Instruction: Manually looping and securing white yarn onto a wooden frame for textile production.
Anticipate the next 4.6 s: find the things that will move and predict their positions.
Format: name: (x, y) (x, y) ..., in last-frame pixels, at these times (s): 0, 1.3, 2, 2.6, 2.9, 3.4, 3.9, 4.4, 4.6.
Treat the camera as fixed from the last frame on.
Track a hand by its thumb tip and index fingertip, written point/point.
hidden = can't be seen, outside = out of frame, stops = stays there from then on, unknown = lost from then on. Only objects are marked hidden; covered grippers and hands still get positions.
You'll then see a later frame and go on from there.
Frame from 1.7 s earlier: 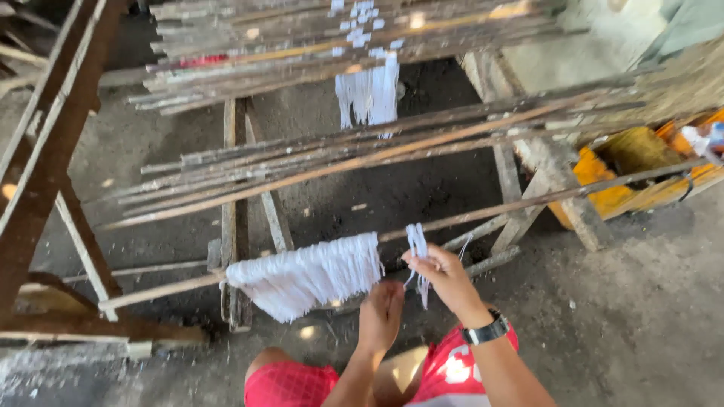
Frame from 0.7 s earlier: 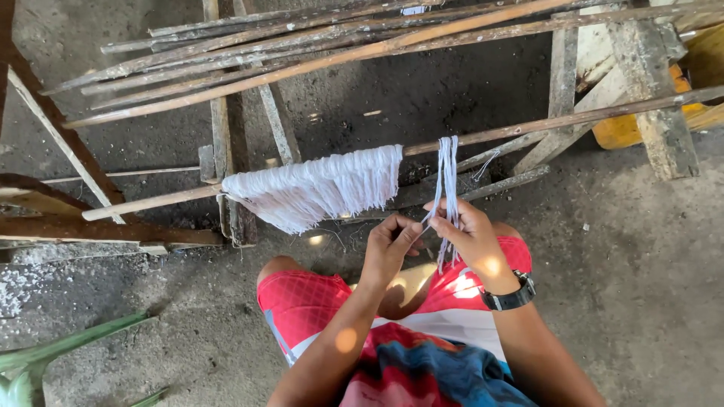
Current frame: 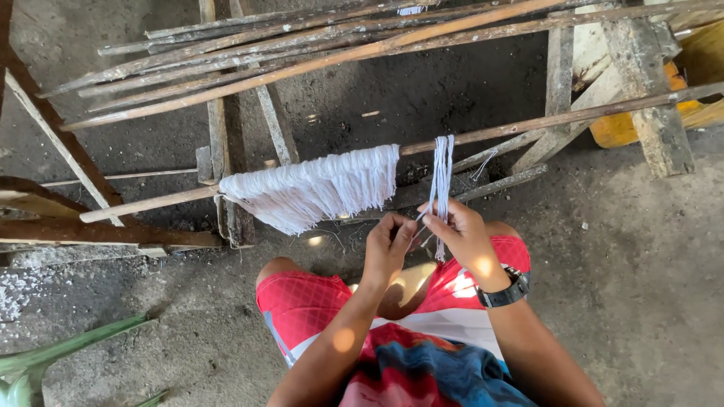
small bunch of white yarn: (441, 190) (452, 191) (456, 188) (446, 189) (480, 185) (463, 188) (493, 181) stops
white yarn strand: hidden (430, 203) (413, 177) (424, 167) (415, 164) (424, 171) (411, 184) (440, 173) (443, 181)
left hand: (412, 223)/(413, 230) (421, 241)/(428, 243) (409, 197)/(413, 200) (425, 183)/(431, 186) (394, 196)/(406, 197) (420, 194)/(434, 194) (419, 220)/(420, 226) (438, 223)/(442, 203) (422, 212)/(429, 199)
right hand: (425, 220)/(423, 213) (438, 227)/(437, 225) (447, 206)/(447, 202) (439, 205)/(441, 213) (467, 192)/(467, 193) (445, 204)/(441, 204) (485, 190)/(479, 188) (464, 202)/(462, 196) (464, 210)/(466, 201)

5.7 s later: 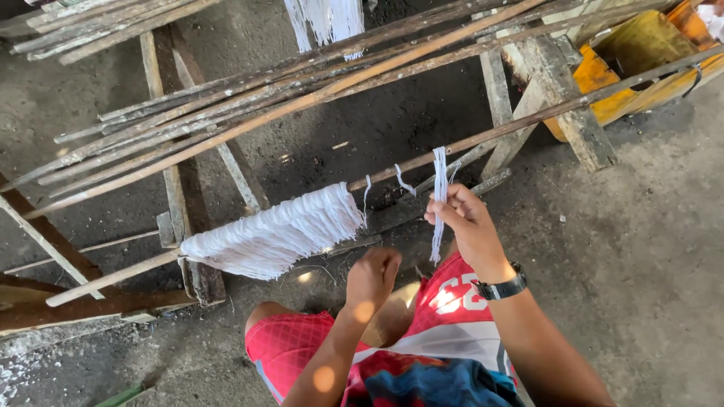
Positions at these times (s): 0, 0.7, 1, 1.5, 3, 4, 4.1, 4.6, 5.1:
small bunch of white yarn: (440, 198) (452, 197) (446, 196) (478, 182) (440, 190) (445, 192) (451, 193) (450, 195) (459, 199)
left hand: (400, 259)/(399, 258) (421, 214)/(420, 209) (418, 207)/(419, 205) (415, 212)/(419, 211) (420, 277)/(411, 280) (419, 219)/(418, 210) (404, 210)/(412, 209) (413, 232)/(422, 230) (408, 227)/(419, 230)
right hand: (435, 204)/(433, 198) (444, 198)/(442, 190) (429, 209)/(429, 196) (478, 174)/(468, 180) (416, 228)/(413, 228) (421, 232)/(425, 223) (429, 225)/(429, 218) (425, 233)/(421, 232) (441, 219)/(434, 217)

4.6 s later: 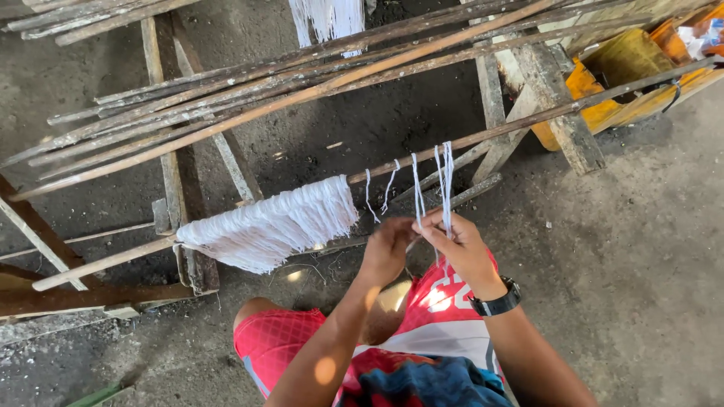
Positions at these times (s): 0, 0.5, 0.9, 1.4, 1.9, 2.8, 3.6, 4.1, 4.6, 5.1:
small bunch of white yarn: (447, 194) (457, 197) (442, 194) (467, 194) (447, 192) (469, 199) (456, 201) (455, 183) (461, 178) (449, 168)
left hand: (409, 231)/(417, 230) (405, 226)/(415, 229) (412, 204)/(418, 197) (399, 230)/(401, 222) (423, 209)/(424, 210) (425, 219)/(424, 221) (444, 202)/(442, 205) (432, 214)/(434, 211) (405, 223)/(410, 221) (399, 231)/(404, 229)
right hand: (422, 231)/(418, 231) (437, 218)/(430, 216) (419, 220)/(415, 216) (460, 205)/(452, 204) (440, 212)/(429, 213) (457, 213)/(453, 212) (452, 210)/(448, 206) (441, 180)/(441, 171) (441, 175)/(438, 167) (417, 182)/(420, 169)

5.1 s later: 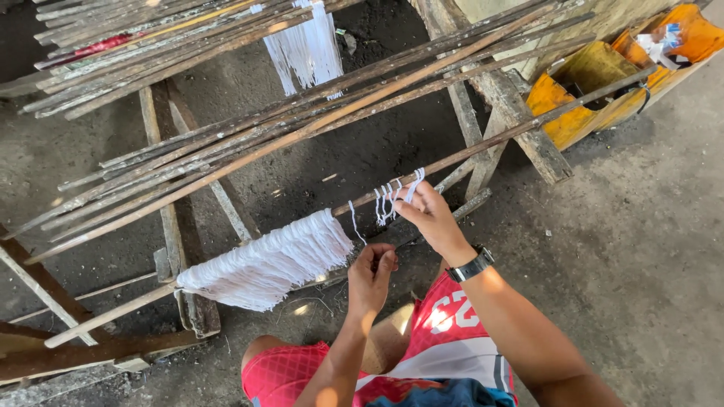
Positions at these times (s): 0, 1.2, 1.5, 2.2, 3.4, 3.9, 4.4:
small bunch of white yarn: (413, 189) (453, 173) stops
small bunch of white yarn: (387, 202) (387, 202) (355, 215) (384, 242) (371, 227) (384, 228) (393, 227)
left hand: (387, 251)/(392, 249) (354, 263)/(362, 258) (345, 265)/(352, 260) (351, 238)/(344, 223) (354, 219)/(360, 218) (349, 229)/(355, 227) (350, 235)/(357, 236)
right hand: (398, 203)/(400, 191) (386, 218)/(387, 196) (344, 230)/(347, 223) (379, 217)/(377, 221) (356, 211)/(356, 210) (389, 205)/(381, 200) (401, 211)/(398, 210)

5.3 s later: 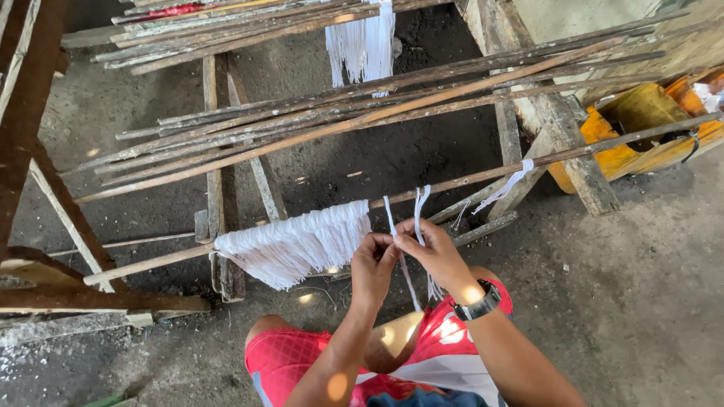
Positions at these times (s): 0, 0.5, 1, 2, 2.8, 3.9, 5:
small bunch of white yarn: (422, 232) (422, 237) (426, 240) (443, 221) (431, 231) (411, 226) (428, 232)
left hand: (395, 240)/(396, 245) (393, 250)/(390, 249) (382, 260)/(392, 264) (372, 240)/(386, 242) (386, 245)/(393, 249) (399, 294)/(388, 293) (394, 234)/(397, 230)
right hand: (396, 236)/(396, 230) (399, 238)/(399, 240) (413, 233)/(402, 231) (431, 214)/(432, 217) (415, 229)/(413, 225) (392, 240)/(385, 242) (437, 237)/(427, 232)

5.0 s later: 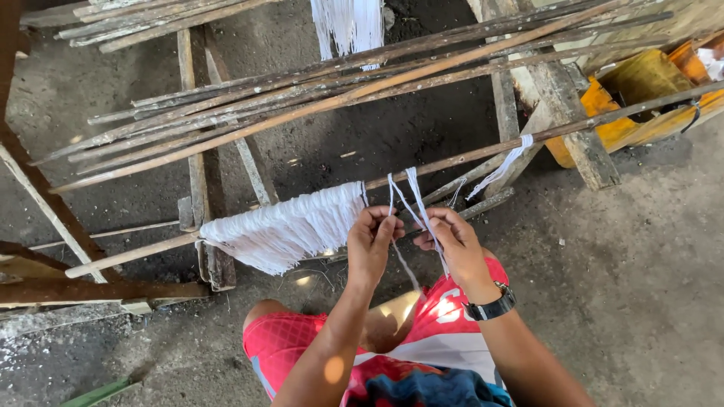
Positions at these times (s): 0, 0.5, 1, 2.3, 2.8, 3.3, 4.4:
small bunch of white yarn: (423, 215) (420, 219) (420, 222) (426, 207) (461, 204) (457, 211) (459, 203)
left hand: (388, 218)/(392, 214) (400, 217)/(391, 203) (404, 223)/(409, 220) (380, 218)/(385, 223) (368, 239)/(371, 238) (414, 245)/(413, 237) (426, 258)/(432, 252)
right hand: (433, 219)/(422, 215) (421, 229)/(416, 227) (420, 231)/(421, 226) (418, 221)/(417, 220) (460, 215)/(455, 207) (454, 230)/(452, 225) (461, 222)/(450, 215)

